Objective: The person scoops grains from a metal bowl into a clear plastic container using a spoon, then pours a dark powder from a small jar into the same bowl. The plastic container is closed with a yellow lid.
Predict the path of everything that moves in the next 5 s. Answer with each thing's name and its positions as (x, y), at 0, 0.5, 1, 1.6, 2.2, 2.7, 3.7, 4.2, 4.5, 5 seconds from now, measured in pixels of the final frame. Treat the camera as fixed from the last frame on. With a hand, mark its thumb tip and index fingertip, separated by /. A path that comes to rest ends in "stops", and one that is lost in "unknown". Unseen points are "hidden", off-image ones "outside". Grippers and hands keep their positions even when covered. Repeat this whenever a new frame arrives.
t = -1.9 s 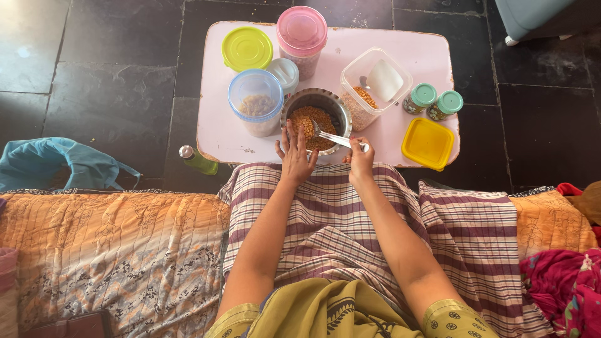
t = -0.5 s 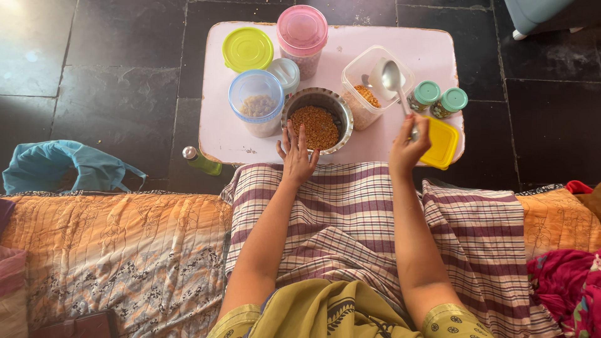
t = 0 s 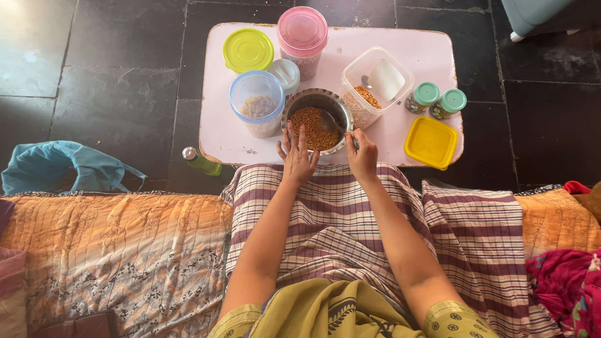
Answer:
large steel spoon: (342, 131) (333, 142) (353, 133) (405, 102) (369, 102) (335, 125) (361, 124) (408, 102) (401, 98) (341, 131)
right hand: (347, 134)/(348, 136) (353, 140)/(352, 145) (380, 137)/(380, 143) (431, 111)/(429, 118) (376, 122)/(376, 124) (340, 129)/(343, 128) (391, 135)/(393, 136) (433, 114)/(428, 122) (409, 121)/(406, 124) (345, 139)/(348, 139)

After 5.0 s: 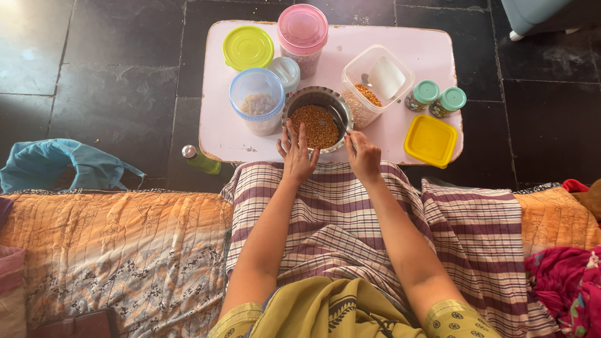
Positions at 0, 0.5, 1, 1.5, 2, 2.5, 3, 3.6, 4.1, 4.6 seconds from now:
large steel spoon: (342, 129) (337, 141) (347, 134) (399, 101) (403, 93) (343, 123) (333, 139) (352, 129) (401, 105) (391, 99)
right hand: (346, 137)/(349, 136) (351, 137)/(350, 145) (373, 137)/(374, 143) (427, 115)/(427, 119) (410, 113)/(408, 119) (352, 131)/(351, 133) (346, 136)/(345, 143) (378, 134)/(379, 137) (428, 116)/(427, 121) (404, 121)/(402, 124)

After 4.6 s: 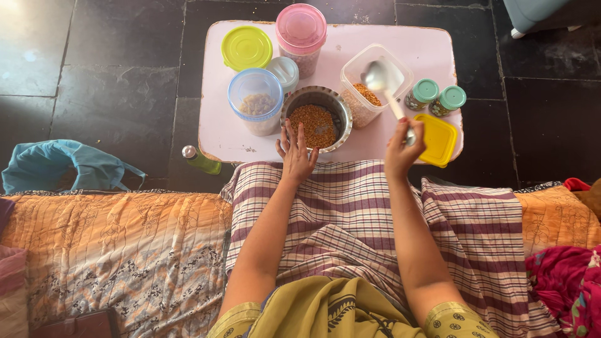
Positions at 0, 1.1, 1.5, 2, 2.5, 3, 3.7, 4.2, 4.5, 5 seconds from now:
large steel spoon: (390, 99) (339, 139) (339, 139) (339, 139) (339, 139) (339, 139) (339, 139) (341, 138) (348, 141) (351, 131)
steel bowl: (316, 119) (316, 119) (316, 119) (316, 119) (316, 119) (316, 119) (316, 119) (321, 123) (331, 130) (320, 124)
left hand: (316, 149)/(300, 124) (317, 146)/(292, 127) (317, 145)/(292, 128) (316, 146)/(292, 127) (316, 146)/(292, 128) (315, 145)/(292, 128) (314, 145)/(285, 127) (311, 148)/(288, 126) (306, 156)/(294, 127) (309, 151)/(287, 125)
right hand: (402, 121)/(400, 124) (351, 141)/(346, 130) (347, 133)/(349, 136) (353, 138)/(352, 138) (349, 140)/(348, 143) (366, 125)/(367, 125) (356, 143)/(351, 134) (348, 143)/(345, 146) (351, 144)/(350, 153) (356, 143)/(357, 146)

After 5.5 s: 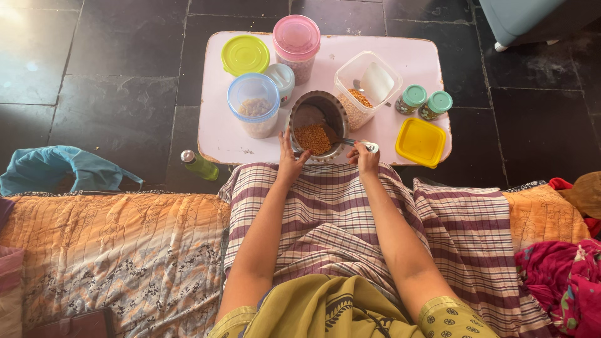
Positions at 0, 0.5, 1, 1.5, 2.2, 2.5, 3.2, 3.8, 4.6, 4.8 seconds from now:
large steel spoon: (347, 142) (340, 140) (356, 129) (391, 102) (350, 117) (339, 134) (339, 137) (387, 109) (345, 129) (341, 136)
right hand: (358, 142)/(353, 145) (358, 142)/(352, 148) (376, 133)/(370, 139) (413, 111)/(406, 113) (357, 135)/(353, 137) (343, 139)/(343, 147) (355, 141)/(348, 147) (406, 118)/(399, 121) (352, 139)/(350, 142) (343, 144)/(346, 148)

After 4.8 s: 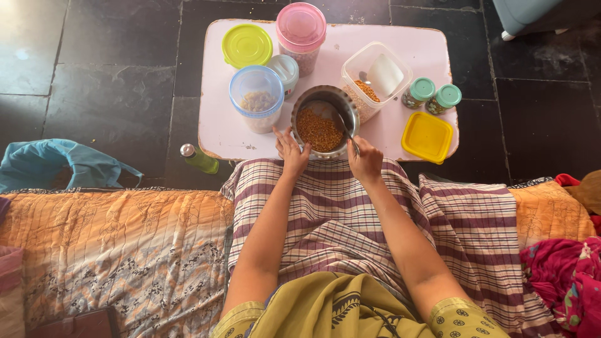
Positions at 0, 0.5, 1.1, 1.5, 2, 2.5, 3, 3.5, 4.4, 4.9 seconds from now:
large steel spoon: (347, 132) (342, 147) (359, 129) (403, 95) (386, 99) (356, 136) (343, 136) (356, 129) (396, 100) (353, 134)
right hand: (350, 141)/(353, 145) (351, 147)/(345, 153) (380, 137)/(375, 140) (422, 106)/(413, 110) (393, 120)/(388, 124) (361, 139)/(358, 146) (358, 140)/(352, 146) (379, 137)/(373, 142) (404, 111)/(398, 116) (359, 140)/(359, 146)

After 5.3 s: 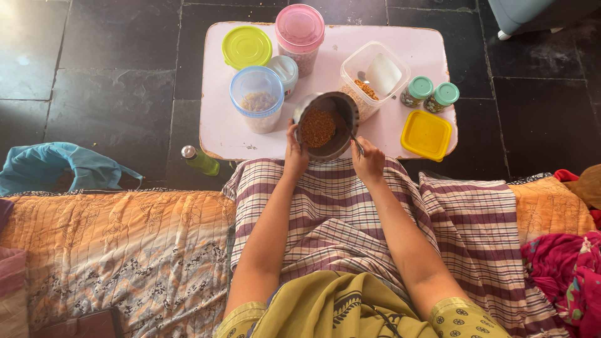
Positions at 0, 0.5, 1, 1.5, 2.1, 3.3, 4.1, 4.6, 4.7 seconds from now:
large steel spoon: (349, 133) (351, 138) (342, 141) (349, 134) (393, 100) (351, 134) (337, 143) (342, 134) (343, 135)
steel bowl: (326, 126) (325, 122) (322, 120) (315, 114) (315, 115) (327, 124) (319, 117) stops
left hand: (305, 143)/(297, 124) (307, 143)/(296, 122) (309, 144)/(290, 123) (310, 139)/(284, 126) (312, 140)/(282, 126) (304, 146)/(300, 128) (304, 146)/(293, 125) (306, 143)/(288, 127) (307, 142)/(286, 127)
right hand: (353, 141)/(356, 146) (357, 141)/(354, 145) (356, 144)/(350, 150) (368, 141)/(362, 147) (413, 111)/(408, 112) (355, 140)/(354, 147) (348, 147)/(342, 152) (360, 142)/(353, 148) (362, 142)/(355, 148)

